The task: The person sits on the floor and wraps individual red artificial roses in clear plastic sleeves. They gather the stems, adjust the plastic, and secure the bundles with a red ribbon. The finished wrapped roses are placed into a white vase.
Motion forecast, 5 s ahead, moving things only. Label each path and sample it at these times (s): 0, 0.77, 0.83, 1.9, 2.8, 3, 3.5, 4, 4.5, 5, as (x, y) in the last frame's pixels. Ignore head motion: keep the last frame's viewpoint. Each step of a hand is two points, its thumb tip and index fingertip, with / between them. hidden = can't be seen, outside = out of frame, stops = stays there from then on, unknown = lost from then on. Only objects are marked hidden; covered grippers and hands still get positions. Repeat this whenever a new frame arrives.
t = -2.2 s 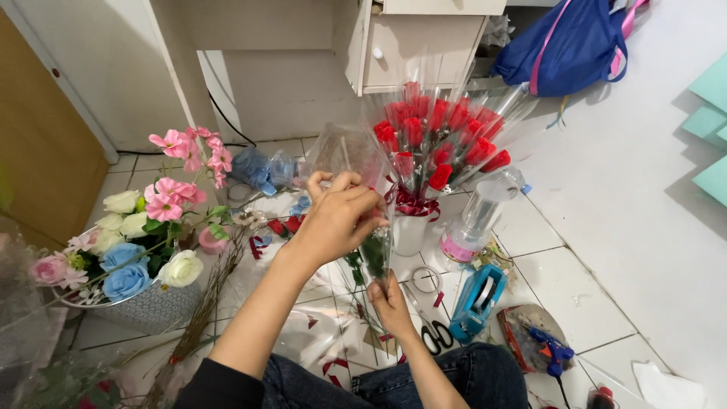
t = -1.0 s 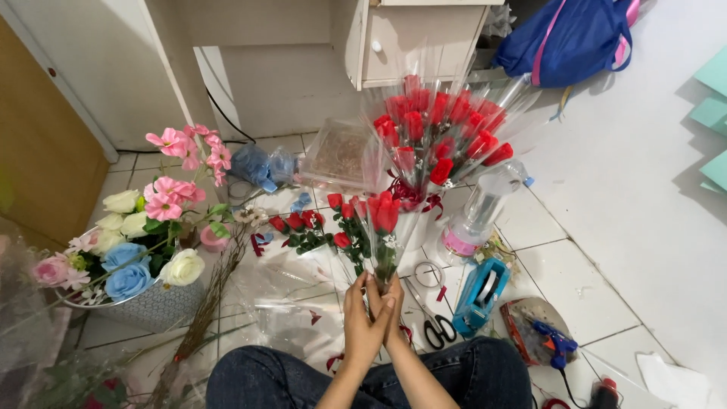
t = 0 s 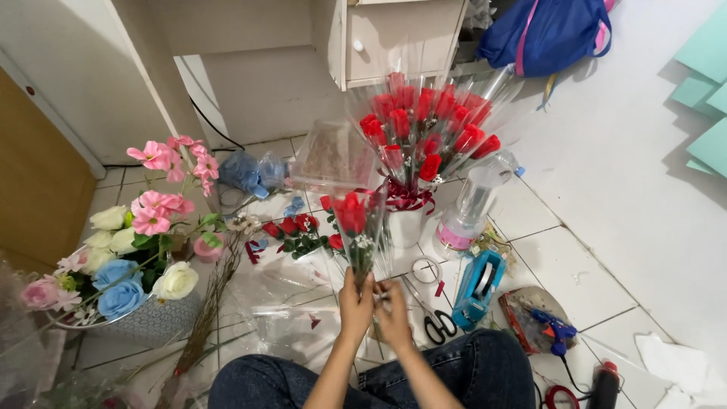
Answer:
red rose in clear plastic sleeve: (358, 243) (381, 252) (382, 253) (378, 262) (369, 263) (366, 266) (373, 256) (386, 245) (391, 234) (390, 231)
left hand: (370, 276)/(369, 278) (388, 291)/(393, 289) (390, 295)/(394, 294) (400, 305)/(376, 311) (386, 327)/(387, 319) (384, 328)/(370, 330) (386, 327)/(388, 312) (378, 319)/(382, 302) (373, 303)/(361, 306) (370, 299)/(365, 297)
right hand: (376, 296)/(376, 286) (374, 204)/(370, 203) (376, 204)/(371, 202) (370, 221)/(373, 227) (358, 311)/(361, 303) (358, 310)/(358, 306) (363, 300)/(366, 298) (370, 285)/(375, 288) (371, 272)/(375, 271) (370, 267)/(373, 266)

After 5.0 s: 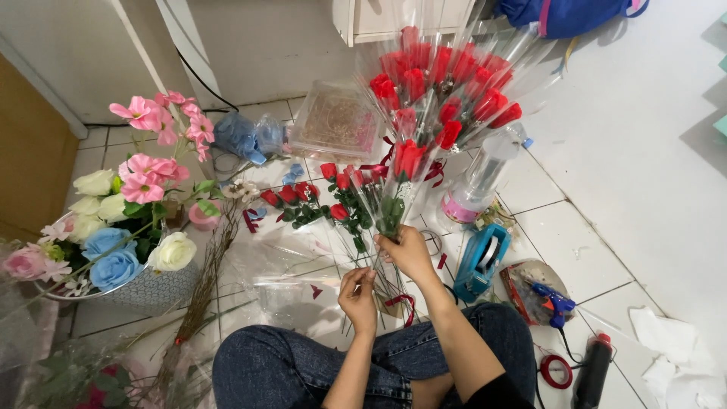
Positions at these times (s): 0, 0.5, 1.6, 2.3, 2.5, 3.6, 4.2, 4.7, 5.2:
red rose in clear plastic sleeve: (396, 201) (383, 202) (390, 218) (386, 214) (388, 214) (386, 214) (389, 213) (390, 216) (390, 224)
left hand: (373, 270)/(369, 268) (379, 273)/(373, 263) (380, 288)/(390, 291) (380, 279)/(372, 277) (378, 278)/(375, 280) (383, 284)/(383, 274) (381, 285)/(383, 276) (382, 284)/(384, 277) (382, 287)/(389, 290)
right hand: (375, 238)/(378, 238) (371, 239)/(376, 242) (376, 245)/(372, 220) (369, 238)/(373, 222) (371, 235)/(376, 219) (370, 242)/(370, 237) (375, 236)/(370, 212) (377, 164)/(383, 162) (380, 169)/(387, 175)

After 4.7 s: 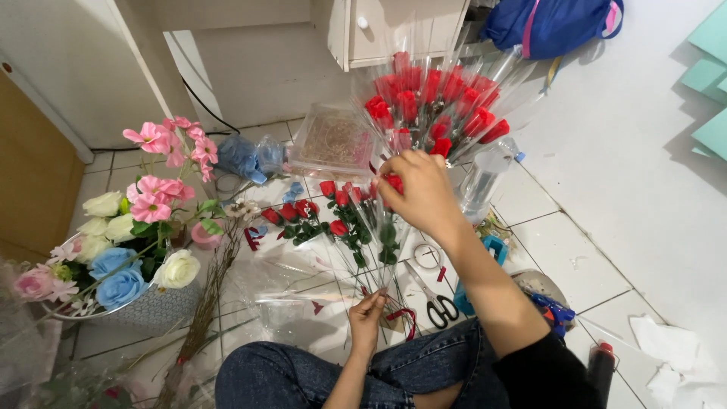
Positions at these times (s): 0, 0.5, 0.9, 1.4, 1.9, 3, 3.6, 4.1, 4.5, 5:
red rose in clear plastic sleeve: (389, 231) (389, 238) (389, 243) (388, 238) (384, 233) (379, 231) (371, 233) (372, 235) (365, 235) (356, 234)
left hand: (384, 298)/(385, 291) (384, 301)/(390, 304) (383, 308)/(385, 312) (382, 304)/(389, 307) (381, 303)/(385, 309) (382, 301)/(386, 295) (379, 303)/(386, 307) (377, 301)/(381, 309) (374, 300)/(379, 305) (369, 296)/(379, 295)
right hand: (375, 180)/(380, 178) (378, 185)/(384, 191) (384, 190)/(394, 198) (444, 214)/(426, 213) (374, 289)/(375, 286) (373, 283)/(373, 280) (372, 288)/(370, 284) (370, 291)/(367, 279) (374, 303)/(374, 287) (374, 312)/(375, 293)

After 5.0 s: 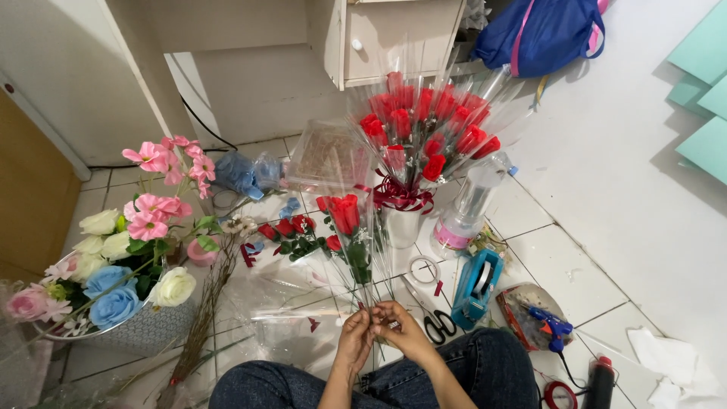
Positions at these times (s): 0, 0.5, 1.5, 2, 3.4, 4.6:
red rose in clear plastic sleeve: (354, 249) (349, 246) (360, 250) (363, 252) (376, 246) (362, 242)
right hand: (373, 328)/(374, 308) (371, 348)/(366, 348) (370, 346)/(366, 347) (370, 342)/(365, 347) (374, 342)/(372, 337) (374, 341)/(377, 341)

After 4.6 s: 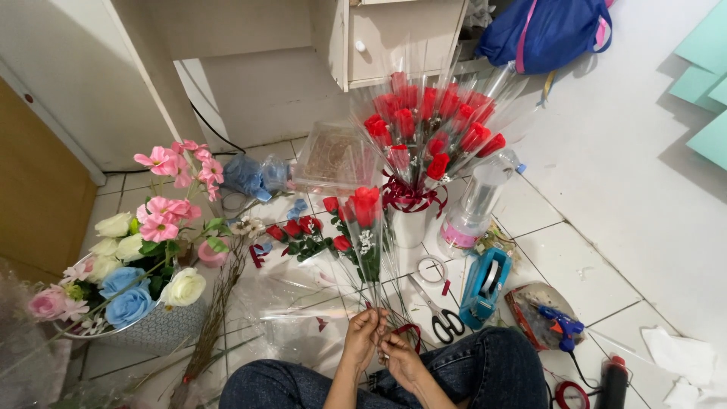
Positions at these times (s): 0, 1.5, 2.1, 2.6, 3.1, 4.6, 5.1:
red rose in clear plastic sleeve: (367, 243) (375, 243) (369, 244) (367, 246) (359, 244) (297, 205) (299, 205)
left hand: (377, 312)/(388, 312) (378, 314)/(388, 316) (378, 313)/(388, 311) (375, 311)/(386, 310) (370, 311)/(380, 305) (356, 275)/(365, 268) (359, 284)/(363, 277)
right hand: (380, 342)/(382, 343) (378, 345)/(381, 342) (379, 343)/(377, 339) (377, 342)/(371, 335) (477, 301)/(477, 298) (485, 315)/(490, 314) (499, 299)/(498, 294)

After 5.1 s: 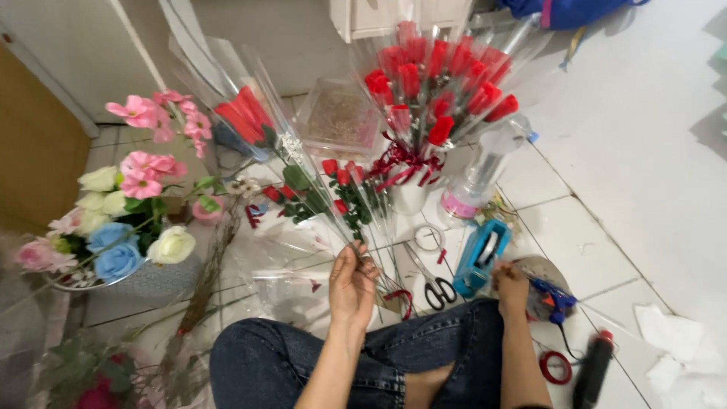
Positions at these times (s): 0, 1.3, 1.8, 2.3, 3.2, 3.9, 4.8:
red rose in clear plastic sleeve: (290, 165) (426, 224) (429, 231) (425, 243) (394, 220) (386, 219) (384, 213)
left hand: (351, 250)/(355, 244) (384, 282)/(388, 275) (383, 288)/(388, 296) (384, 299)/(386, 310) (379, 291)/(376, 301) (366, 282)/(366, 283) (372, 283)/(372, 274)
right hand: (495, 270)/(495, 266) (451, 163)/(454, 173) (455, 171)/(466, 184) (450, 186)/(457, 195) (369, 249)/(381, 270) (362, 242)/(374, 263) (360, 242)/(371, 260)

